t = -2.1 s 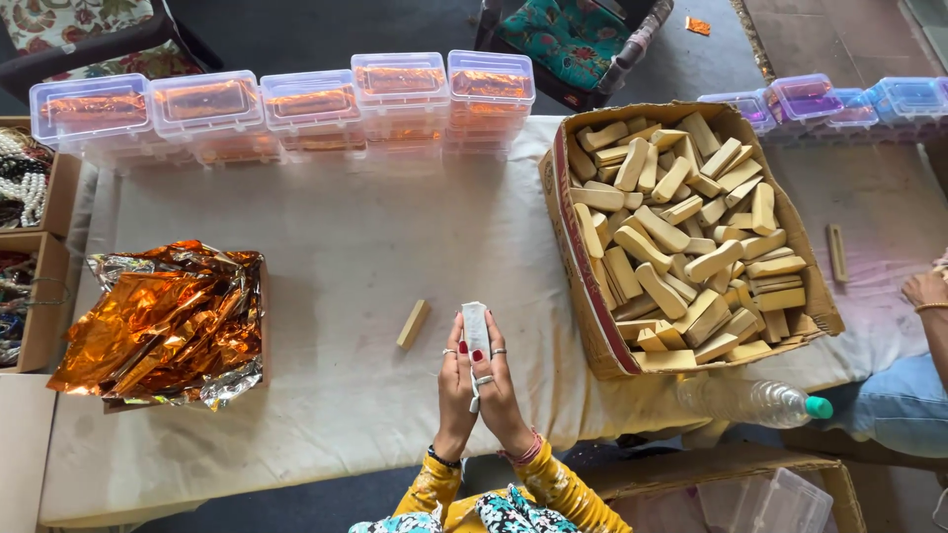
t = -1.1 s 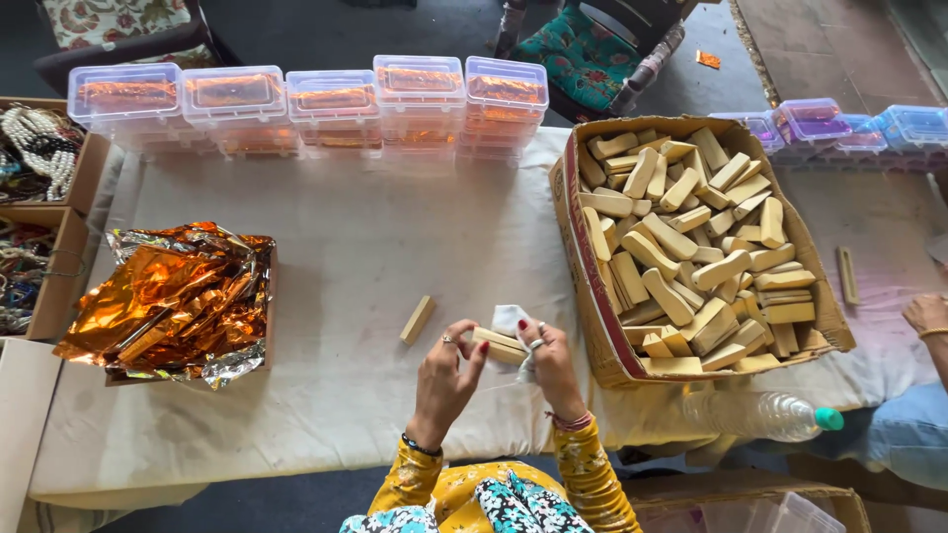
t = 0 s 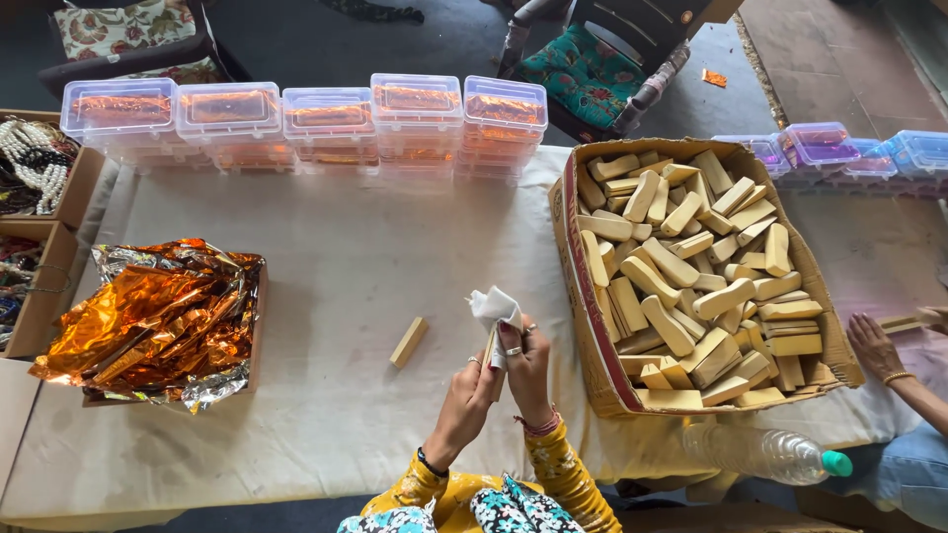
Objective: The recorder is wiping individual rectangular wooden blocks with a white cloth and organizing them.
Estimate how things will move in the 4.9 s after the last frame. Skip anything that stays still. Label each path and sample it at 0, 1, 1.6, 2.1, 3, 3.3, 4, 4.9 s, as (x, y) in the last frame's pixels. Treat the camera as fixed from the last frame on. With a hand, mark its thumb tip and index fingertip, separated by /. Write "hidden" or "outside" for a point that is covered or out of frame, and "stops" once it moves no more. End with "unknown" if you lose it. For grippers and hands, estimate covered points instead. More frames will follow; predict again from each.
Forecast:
white cloth: (496, 312) (453, 335) (466, 337) (469, 341) (470, 357) (472, 336) (473, 346) (486, 339)
rectangular wooden block: (490, 357) hidden (465, 312) (472, 318) (465, 317) hidden hidden hidden
left hand: (490, 361)/(497, 373) (475, 354)/(476, 339) (467, 347)/(469, 327) (461, 346)/(460, 318) (458, 344)/(464, 322) (473, 353)/(473, 328) (476, 359)/(475, 337) (471, 352)/(471, 326)
right hand: (508, 322)/(499, 322) (474, 370)/(466, 321) (468, 363)/(488, 313) (474, 354)/(486, 313) (473, 360)/(489, 311) (477, 363)/(483, 305) (499, 344)/(482, 326) (495, 353)/(480, 338)

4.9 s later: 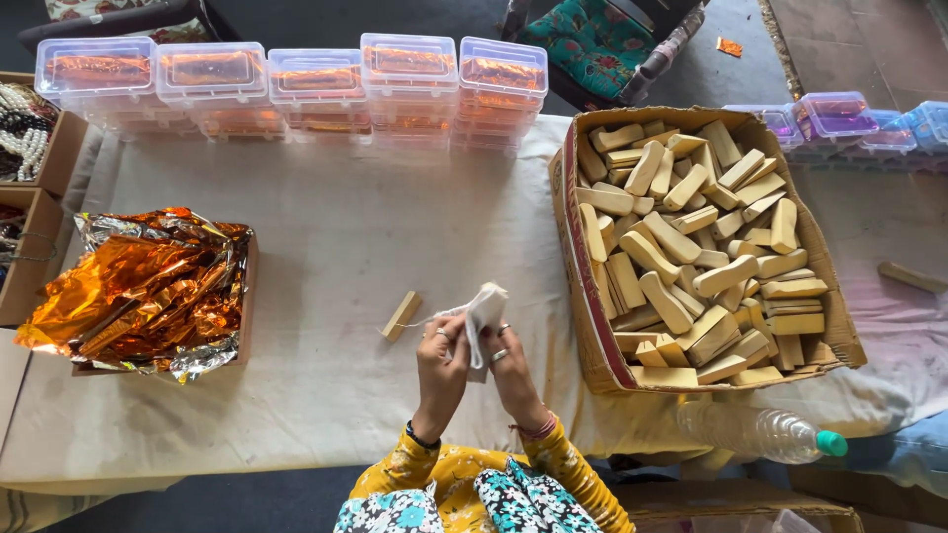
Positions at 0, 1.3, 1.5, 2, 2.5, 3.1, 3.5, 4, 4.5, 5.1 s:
white cloth: (483, 317) (464, 369) (467, 359) (469, 367) (472, 373) (473, 376) (471, 381) (471, 374) (493, 348) (488, 355)
left hand: (468, 329)/(467, 303) (448, 318)/(464, 306) (458, 324)/(476, 319) (458, 320)/(480, 321) (460, 320)/(483, 327) (469, 320)/(485, 321) (467, 319)/(483, 320) (465, 314)/(478, 313) (493, 310)/(500, 303) (450, 278)/(464, 273)
right hand: (492, 331)/(478, 316) (480, 341)/(454, 342) (485, 334)/(461, 335) (497, 341)/(468, 338) (487, 344)/(467, 349) (492, 352)/(472, 344) (491, 352)/(467, 347) (490, 347)/(467, 348) (511, 316)/(482, 313) (504, 328)/(485, 323)

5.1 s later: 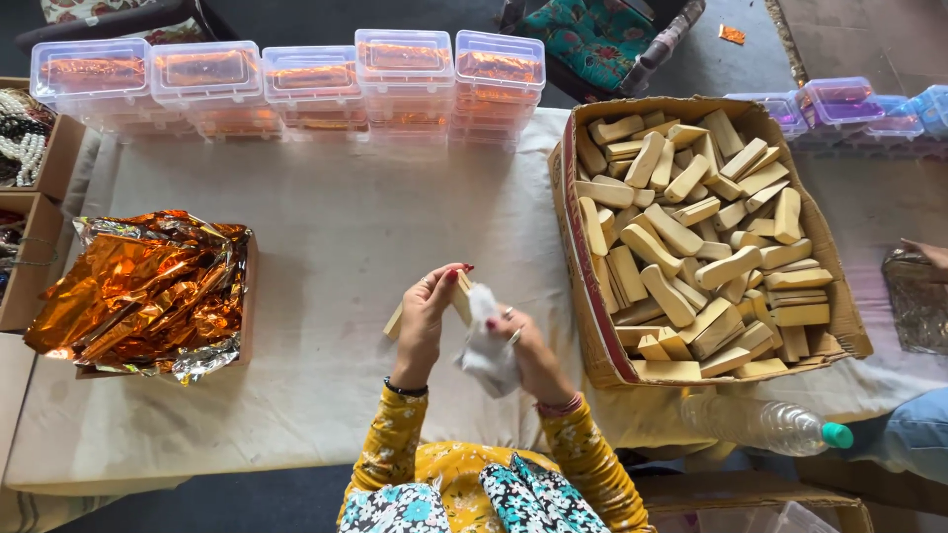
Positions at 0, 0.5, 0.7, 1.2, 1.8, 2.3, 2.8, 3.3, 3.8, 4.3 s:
white cloth: (487, 348) (516, 277) (510, 275) (510, 277) (477, 290) (492, 301) (501, 277) (499, 279) (495, 278) (480, 294)
rectangular wooden block: (464, 301) (495, 306) (488, 307) (498, 316) (474, 269) (458, 303) (487, 318) (491, 322) (494, 324) (488, 332)
left hand: (448, 272)/(462, 267) (498, 323)/(491, 295) (490, 320)/(489, 295) (496, 332)/(500, 314) (480, 328)/(480, 322) (459, 308)/(449, 291) (477, 329)/(470, 321) (485, 342)/(491, 316) (488, 350)/(493, 320) (488, 352)/(490, 321)
right hand: (503, 321)/(484, 316) (526, 279)/(532, 262) (516, 279)/(523, 258) (521, 277)/(522, 263) (490, 308)/(482, 285) (503, 312)/(495, 292) (512, 292)/(507, 275) (508, 295)/(513, 273) (505, 297)/(507, 279) (496, 306)/(500, 287)

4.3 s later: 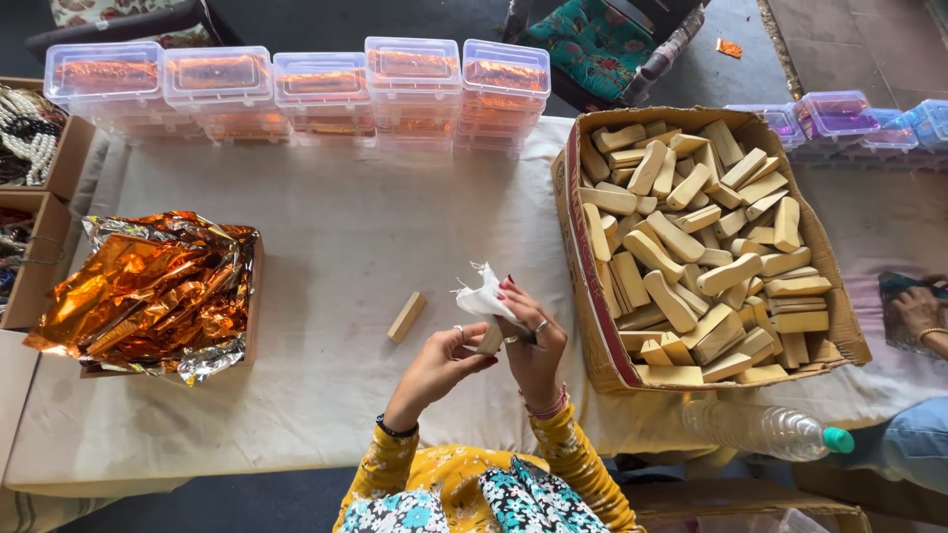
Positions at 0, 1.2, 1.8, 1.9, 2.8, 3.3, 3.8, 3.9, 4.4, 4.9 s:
white cloth: (484, 298) (510, 291) (516, 282) (507, 280) (472, 274) (461, 303) (442, 329) (469, 297) (496, 291) (507, 291)
rectangular wooden block: (490, 336) (483, 314) (497, 323) (497, 322) (472, 323) (476, 286) (466, 281) (468, 285) (484, 310) (502, 339)
left hand: (490, 356)/(492, 325) (469, 328)/(463, 307) (492, 347)/(488, 329) (491, 341)/(493, 331) (452, 320)/(475, 340) (452, 313)/(474, 324) (455, 315)/(459, 297) (475, 332)/(480, 320) (505, 343)/(503, 353) (500, 340)/(498, 341)
right hand: (500, 310)/(504, 291) (515, 311)/(512, 289) (519, 303)/(526, 285) (515, 300)/(524, 275) (483, 315)/(480, 282) (472, 324)/(466, 311) (465, 338)/(451, 299) (484, 309)/(471, 271) (510, 310)/(511, 261) (526, 305)/(516, 286)

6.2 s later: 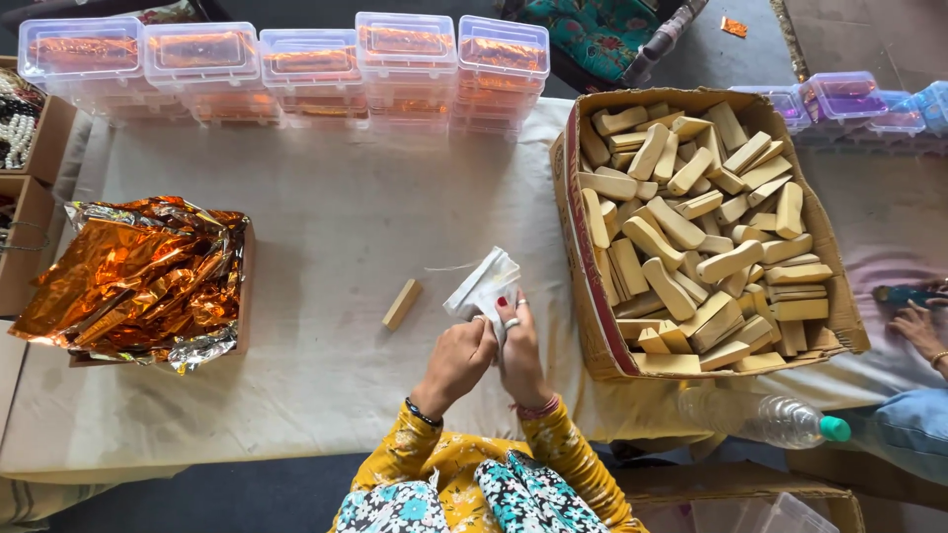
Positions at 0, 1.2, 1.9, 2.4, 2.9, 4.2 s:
white cloth: (486, 287) (517, 282) (465, 289) (468, 293) (481, 283) (494, 279)
rectangular wooden block: hidden (508, 319) (487, 276) (482, 273) (485, 329) hidden
left hand: (487, 321)/(484, 338) (510, 331)/(497, 347) (481, 320)/(486, 326) (467, 315)/(481, 332) (469, 310)/(478, 345) (495, 326)/(498, 347)
right hand: (510, 300)/(499, 290) (542, 284)/(527, 282) (498, 303)/(480, 302) (497, 300)/(479, 288) (513, 286)/(485, 292) (514, 293)/(493, 299)

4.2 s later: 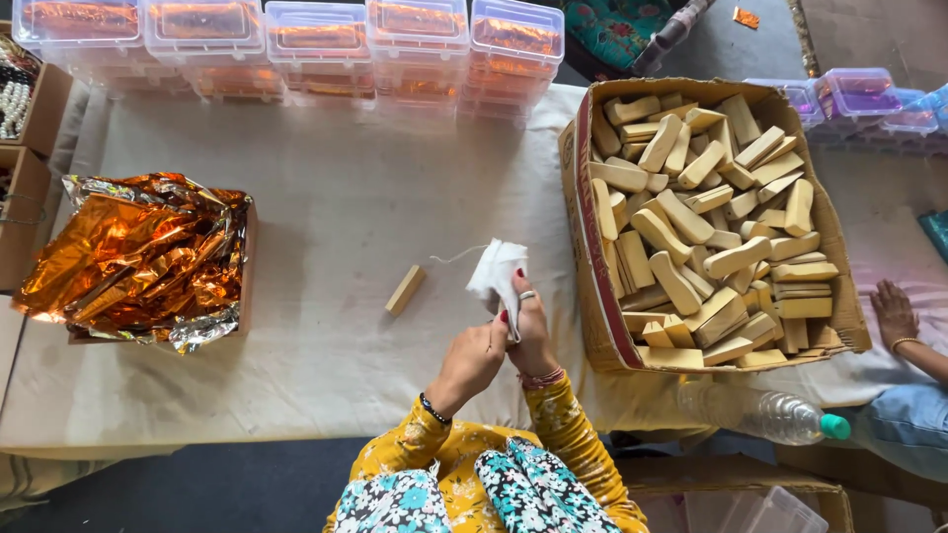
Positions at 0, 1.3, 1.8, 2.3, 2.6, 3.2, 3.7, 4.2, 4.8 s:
white cloth: (499, 275) (515, 268) (474, 277) (487, 290) (530, 303) (548, 277) (453, 273) (457, 273) (449, 291)
rectangular wooden block: hidden (510, 320) (481, 315) (495, 310) (503, 307) (520, 301) stops
rectangular wooden block: (404, 289) (404, 289) (404, 289) (404, 289) (411, 285) (434, 300) hidden hidden (452, 268)
left hand: (499, 322)/(501, 343) (497, 321)/(495, 364) (465, 306)/(492, 333) (490, 322)/(486, 339) (438, 309)/(415, 286) (425, 316)/(406, 284) (425, 285)/(452, 267) (434, 287)/(458, 269) (429, 287)/(426, 238)
right hand: (519, 290)/(498, 295) (541, 281)/(510, 277) (510, 299)/(486, 301) (509, 301)/(491, 305) (532, 303)/(533, 303) (552, 295)/(550, 297) (453, 320)/(456, 269) (464, 315)/(466, 272) (451, 330)/(451, 287)

